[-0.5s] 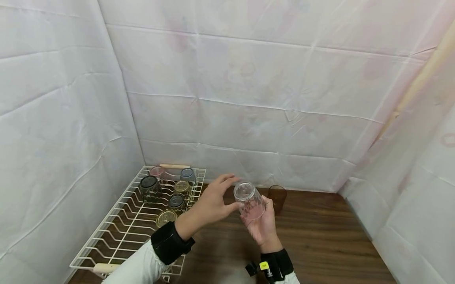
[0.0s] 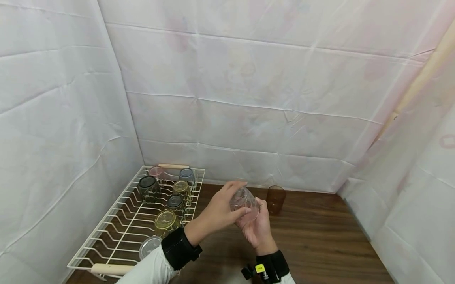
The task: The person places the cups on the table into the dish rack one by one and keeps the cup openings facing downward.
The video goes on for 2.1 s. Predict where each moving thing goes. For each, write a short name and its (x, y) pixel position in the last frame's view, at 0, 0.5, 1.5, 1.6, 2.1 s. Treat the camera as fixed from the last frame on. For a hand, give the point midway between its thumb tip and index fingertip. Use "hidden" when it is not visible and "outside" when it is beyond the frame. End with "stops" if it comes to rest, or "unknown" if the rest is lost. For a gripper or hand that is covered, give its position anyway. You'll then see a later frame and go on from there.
clear glass cup: (245, 204) (243, 204) (239, 205) (237, 204) (217, 195)
left hand: (248, 198) (247, 199) (241, 198) (239, 197) (220, 188)

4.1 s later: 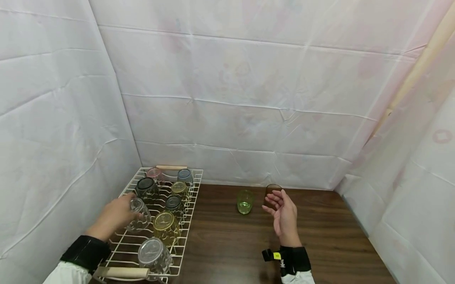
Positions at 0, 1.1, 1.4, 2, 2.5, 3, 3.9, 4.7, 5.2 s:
left hand: (135, 208) (135, 201) (135, 201) (135, 202) (135, 202) (135, 202) (130, 195) (168, 210) (171, 213)

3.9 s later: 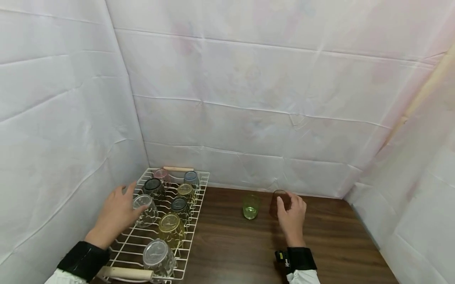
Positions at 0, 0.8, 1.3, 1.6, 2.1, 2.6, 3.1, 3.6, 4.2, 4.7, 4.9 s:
brown glass cup: (279, 203) (279, 203) (278, 204) (280, 204) (282, 202) (270, 200) (269, 196) (263, 198) (256, 201) (248, 207) (249, 207)
left hand: (137, 195) (173, 212) (176, 215) (175, 214) (169, 214) (170, 216) (180, 217) (186, 219) (211, 209) (241, 200) (243, 202)
right hand: (282, 196) (279, 199) (279, 201) (280, 201) (285, 199) (283, 196) (280, 200) (272, 201) (265, 203) (255, 206) (254, 207)

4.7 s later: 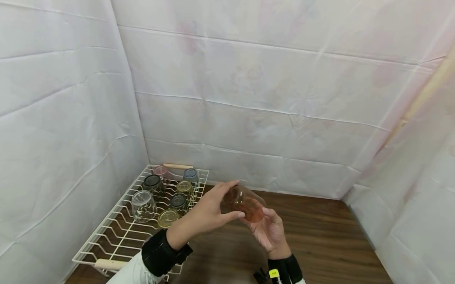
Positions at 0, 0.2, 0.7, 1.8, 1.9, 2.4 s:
brown glass cup: (246, 203) (246, 204) (242, 205) (225, 201) (219, 201) (183, 197)
left hand: (240, 198) (241, 199) (238, 201) (222, 196) (217, 195) (186, 194)
right hand: (253, 204) (252, 205) (249, 206) (240, 205) stops

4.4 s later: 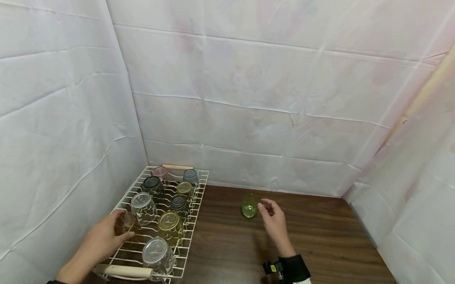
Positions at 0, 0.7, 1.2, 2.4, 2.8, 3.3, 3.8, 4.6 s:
left hand: (125, 224) (126, 219) (126, 219) (123, 220) (121, 219) (131, 218) (154, 226) (164, 227)
right hand: (260, 203) (259, 204) (257, 205) (258, 205) (256, 205) (251, 202) stops

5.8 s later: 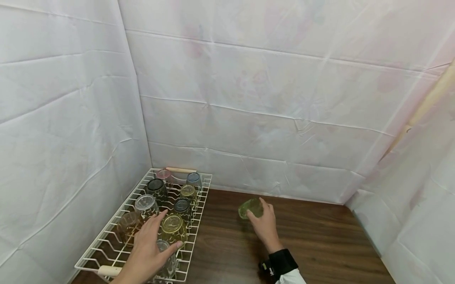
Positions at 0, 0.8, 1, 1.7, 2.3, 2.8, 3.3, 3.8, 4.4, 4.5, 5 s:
green glass cup: (250, 209) (233, 217) (230, 217) (226, 226) (221, 226) (217, 227) (200, 224) (166, 227) (128, 246) (127, 246) (120, 247)
left hand: (173, 229) (192, 225) (205, 225) (227, 227) (222, 226) (218, 223) (200, 219) (165, 222) (126, 236) (124, 236) (116, 236)
right hand: (254, 205) (240, 214) (236, 213) (230, 223) (225, 223) (222, 223) (229, 216) (245, 207) (252, 205) stops

